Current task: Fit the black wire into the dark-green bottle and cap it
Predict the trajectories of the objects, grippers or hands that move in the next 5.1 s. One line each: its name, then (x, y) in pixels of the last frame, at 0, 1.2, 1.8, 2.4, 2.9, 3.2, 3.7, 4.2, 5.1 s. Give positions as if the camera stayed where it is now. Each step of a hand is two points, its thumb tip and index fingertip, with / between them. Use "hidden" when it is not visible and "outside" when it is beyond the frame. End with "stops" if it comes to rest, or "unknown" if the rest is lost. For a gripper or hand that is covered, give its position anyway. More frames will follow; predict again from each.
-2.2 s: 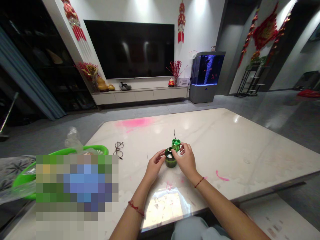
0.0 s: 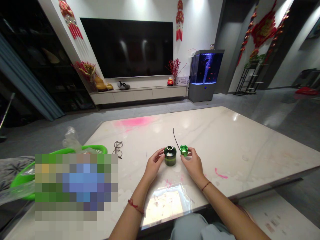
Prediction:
dark-green glass bottle: (170, 156) (170, 155) (162, 151) stops
shiny green cap: (184, 151) (185, 154) (184, 154) (182, 155) (179, 157) (178, 157) (178, 159) (178, 158) (177, 156)
left hand: (165, 155)/(165, 149) (172, 163)/(167, 149) (166, 157)/(158, 146) (174, 164)/(179, 157) (174, 162)/(177, 156) (172, 161)/(175, 157) (174, 164)/(176, 153) stops
right hand: (183, 155)/(185, 149) (184, 159)/(186, 152) (183, 159)/(186, 153) (181, 160)/(182, 154) (178, 163)/(179, 156) stops

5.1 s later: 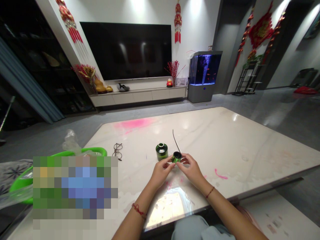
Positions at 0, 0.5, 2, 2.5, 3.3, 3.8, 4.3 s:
shiny green cap: (177, 157) (177, 157) (181, 159) (181, 159) (184, 155) (188, 154) (188, 154)
left hand: (175, 164)/(175, 155) (173, 162)/(174, 156) (162, 156)/(156, 148) stops
right hand: (178, 162)/(177, 156) (179, 163)/(178, 155) (181, 163)/(181, 156) (181, 163)/(182, 156) (184, 158)/(186, 153) (188, 158)/(190, 149) (188, 156)/(190, 147)

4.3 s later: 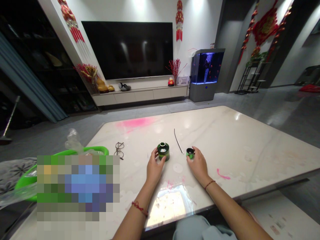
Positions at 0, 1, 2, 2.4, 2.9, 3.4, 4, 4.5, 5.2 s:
shiny green cap: (190, 153) (199, 149) stops
right hand: (189, 156)/(192, 147) (196, 151)/(203, 142) (183, 156)/(181, 154) (188, 157)/(185, 155) (189, 151)/(188, 146) (187, 150)/(187, 148) stops

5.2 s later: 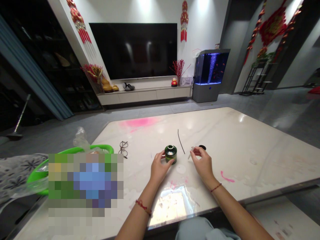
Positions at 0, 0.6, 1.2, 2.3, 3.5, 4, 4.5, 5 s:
small clear plastic dropper: (190, 153) (191, 152) (182, 134) (177, 144) (176, 146) (175, 147) stops
right hand: (192, 151)/(192, 150) (192, 149)/(192, 148) (183, 132)/(186, 125) (180, 142)/(177, 138) (178, 145)/(177, 144) (178, 146)/(175, 146) stops

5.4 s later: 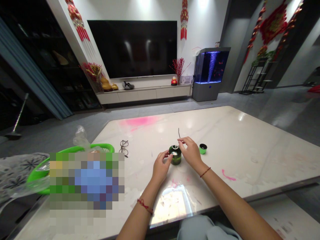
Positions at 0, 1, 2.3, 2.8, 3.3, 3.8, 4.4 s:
thin black wire: (179, 134) (177, 141) (177, 145) (192, 125) (190, 127) (164, 132) (158, 146)
right hand: (180, 142)/(177, 141) (187, 154)/(186, 157) (191, 156)/(189, 156) (185, 141)/(184, 139) (181, 143)/(180, 142) (176, 146)/(172, 145) (176, 148)/(172, 148)

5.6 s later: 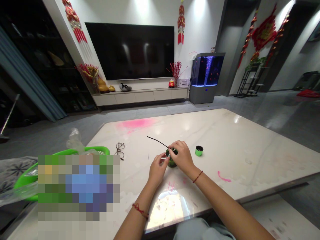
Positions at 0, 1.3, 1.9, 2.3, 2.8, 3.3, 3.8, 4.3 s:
dark-green glass bottle: (172, 159) (172, 159) (172, 159) (172, 157) (172, 157) (171, 149) (169, 141) (168, 139)
thin black wire: (158, 141) (163, 141) (162, 141) (162, 141) (162, 141) (163, 134) (163, 126) (163, 125)
left hand: (169, 158)/(167, 153) (168, 158)/(167, 153) (168, 158)/(167, 153) (168, 158)/(167, 153) (166, 157)/(167, 155) (162, 157)/(164, 157) (162, 158)/(164, 158) (161, 159)/(164, 160)
right hand: (171, 149)/(168, 149) (170, 149)/(167, 149) (174, 154)/(176, 147) (175, 159)/(176, 151) (171, 165)/(175, 157) (169, 158)/(175, 151) (166, 148)/(173, 144) (165, 147)/(171, 141)

